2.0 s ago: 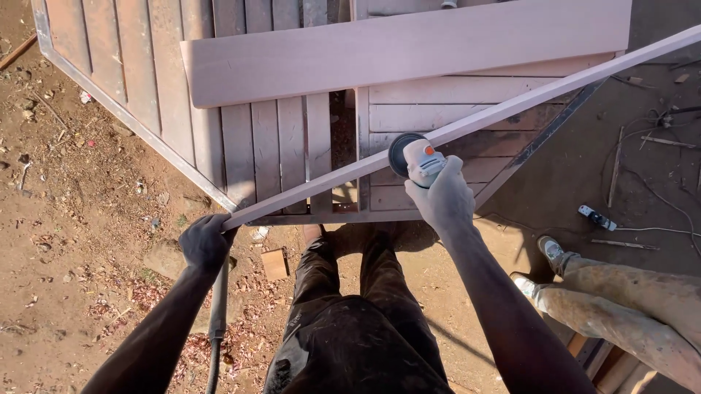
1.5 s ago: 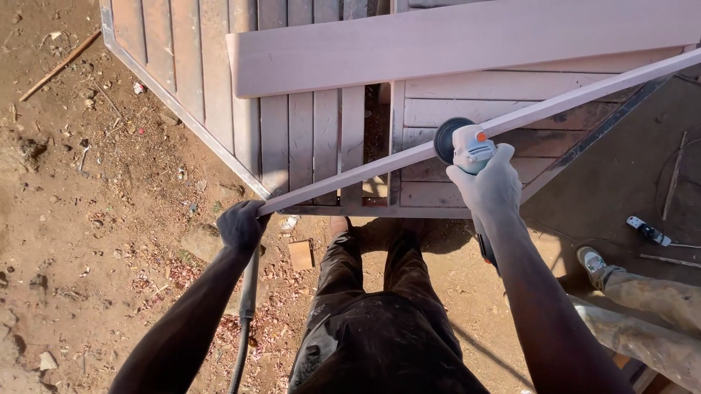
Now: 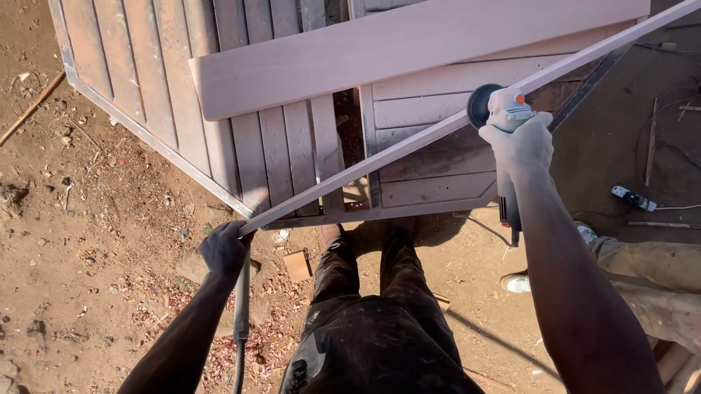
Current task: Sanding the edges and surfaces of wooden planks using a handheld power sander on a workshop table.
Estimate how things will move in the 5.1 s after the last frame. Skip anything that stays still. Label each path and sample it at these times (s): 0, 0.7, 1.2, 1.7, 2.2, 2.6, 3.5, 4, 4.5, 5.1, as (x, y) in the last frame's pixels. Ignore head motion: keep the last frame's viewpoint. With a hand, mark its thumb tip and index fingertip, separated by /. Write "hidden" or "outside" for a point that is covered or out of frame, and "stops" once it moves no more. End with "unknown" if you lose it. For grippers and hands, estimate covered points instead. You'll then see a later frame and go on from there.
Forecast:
handheld disc sander: (507, 148) (462, 162) (472, 147) (473, 149) (578, 115) (433, 176) (269, 240) (235, 244) (259, 234) (470, 164)
long wooden plank with a dark knot: (471, 115) (478, 110) (481, 108) (485, 106) (497, 100) (451, 126) (365, 169) (359, 172) (391, 152) (426, 133)
left hand: (254, 232)/(245, 228) (253, 230)/(246, 228) (253, 230)/(243, 231) (253, 232)/(244, 229) (254, 231)/(246, 231) (250, 234)/(237, 230) (238, 235)/(229, 231) stops
right hand: (484, 135)/(530, 122) (441, 169)/(479, 158) (448, 156)/(486, 146) (452, 156)/(490, 145) (551, 100)/(598, 92) (411, 181)/(451, 152) (256, 259)/(278, 219) (227, 267)/(241, 226) (255, 253)/(270, 218) (443, 155)/(492, 136)

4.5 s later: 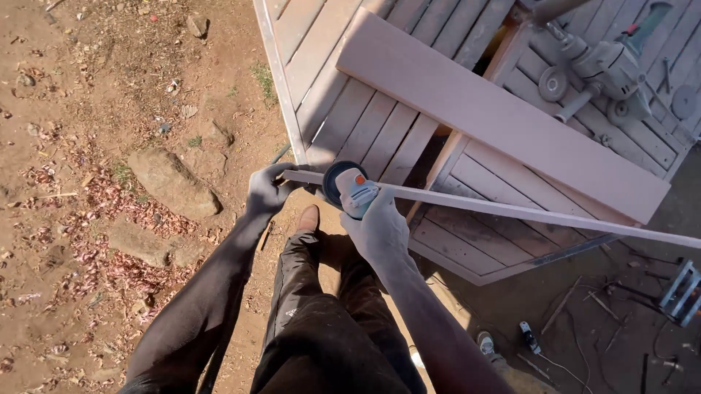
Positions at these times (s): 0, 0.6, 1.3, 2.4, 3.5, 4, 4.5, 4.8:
handheld disc sander: (361, 202) (543, 257) (494, 240) (629, 355) (585, 384) (561, 365) (550, 350) (532, 304)
long wooden plank with a dark knot: (498, 210) (505, 210) (529, 214) (538, 213) (514, 236) (501, 230) (488, 224) (509, 231)
left hand: (303, 181)/(297, 171) (304, 184)/(298, 175) (378, 200)/(377, 189) (419, 204)/(416, 190) (424, 239)/(428, 205) unknown
right hand: (346, 216)/(379, 195) (531, 238)/(568, 248) (479, 244)/(507, 242) (643, 334)/(636, 348) (586, 359)/(577, 354) (571, 341)/(563, 350) (555, 328)/(555, 331) (523, 282)/(516, 283)

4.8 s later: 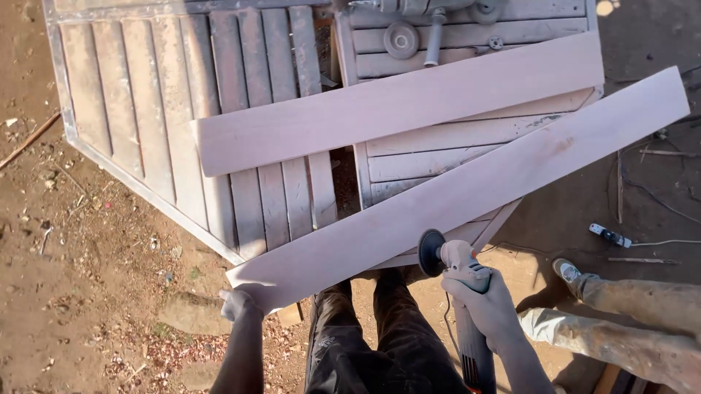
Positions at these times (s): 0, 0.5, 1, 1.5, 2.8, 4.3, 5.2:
handheld disc sander: (466, 298) (337, 265) (251, 251) (217, 253) (541, 182) (431, 206) outside
long wooden plank with a dark knot: (466, 192) (424, 209) (408, 220) (371, 228) (447, 201) (480, 188) hidden
left hand: (220, 291)/(235, 304) (227, 271)/(241, 274) (232, 266)/(248, 272) (223, 266)/(236, 276) (219, 273)/(225, 283) (356, 241)/(325, 220) unknown
right hand: (445, 281)/(444, 283) (303, 272)/(335, 241) (234, 270)/(253, 232) (211, 273)/(221, 238) (516, 178)/(549, 161) (423, 218)/(440, 201) (695, 102)/outside

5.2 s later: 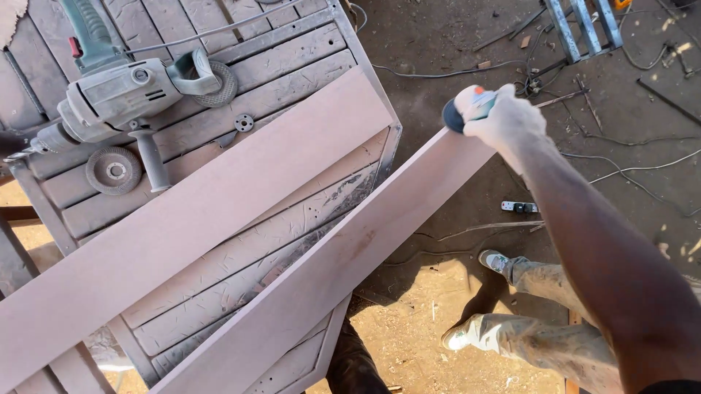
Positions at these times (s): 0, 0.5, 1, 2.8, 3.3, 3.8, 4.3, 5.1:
handheld disc sander: (487, 115) (573, 108) (520, 142) outside outside outside outside outside
long wooden plank with a dark knot: hidden hidden (306, 285) outside outside outside outside outside
right hand: (467, 130)/(499, 107) (557, 102)/(584, 88) (495, 133)/(533, 113) outside outside outside outside outside

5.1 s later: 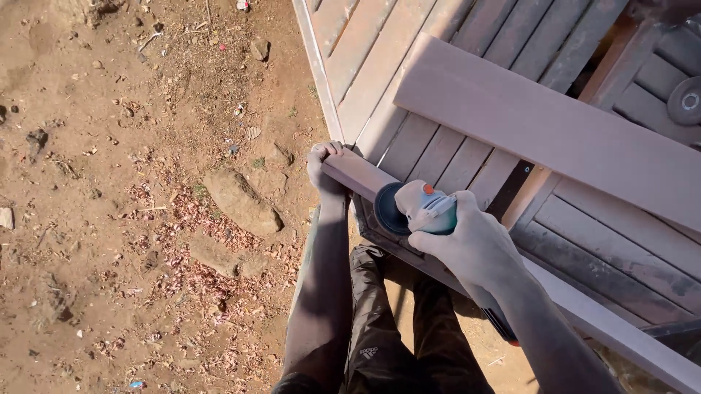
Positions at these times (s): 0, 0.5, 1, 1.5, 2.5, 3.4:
handheld disc sander: (440, 224) (415, 203) (611, 338) outside (661, 391) outside
long wooden plank with a dark knot: (537, 285) (531, 277) (518, 270) (539, 284) (582, 321) (562, 319)
left hand: (323, 151)/(330, 158) (330, 152)/(339, 160) (319, 154)/(335, 163) (322, 155)/(335, 155) (477, 276)/(491, 262) (478, 285)/(502, 264)
right hand: (411, 236)/(450, 202) (389, 222)/(428, 193) (567, 328)/(601, 318) outside outside/(665, 393) outside

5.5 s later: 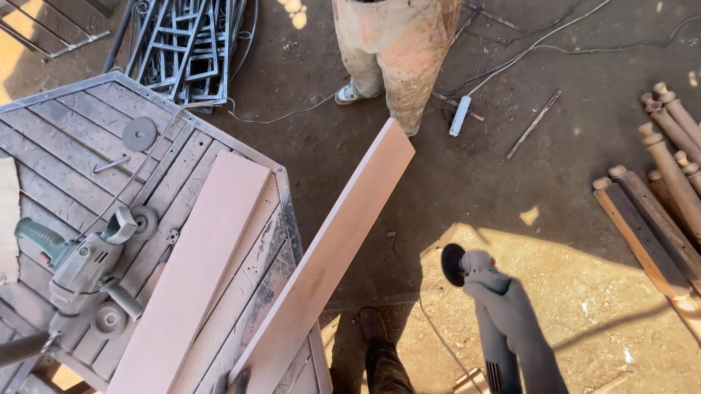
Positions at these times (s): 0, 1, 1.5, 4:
handheld disc sander: (487, 306) (458, 331) (462, 345) hidden
long wooden plank with a dark knot: (287, 317) (276, 330) (273, 315) outside
left hand: (249, 373)/(242, 372) (318, 377)/(251, 332) (279, 384)/(242, 327) outside
right hand: (468, 287)/(461, 282) (440, 337)/(438, 332) (459, 356)/(468, 340) unknown

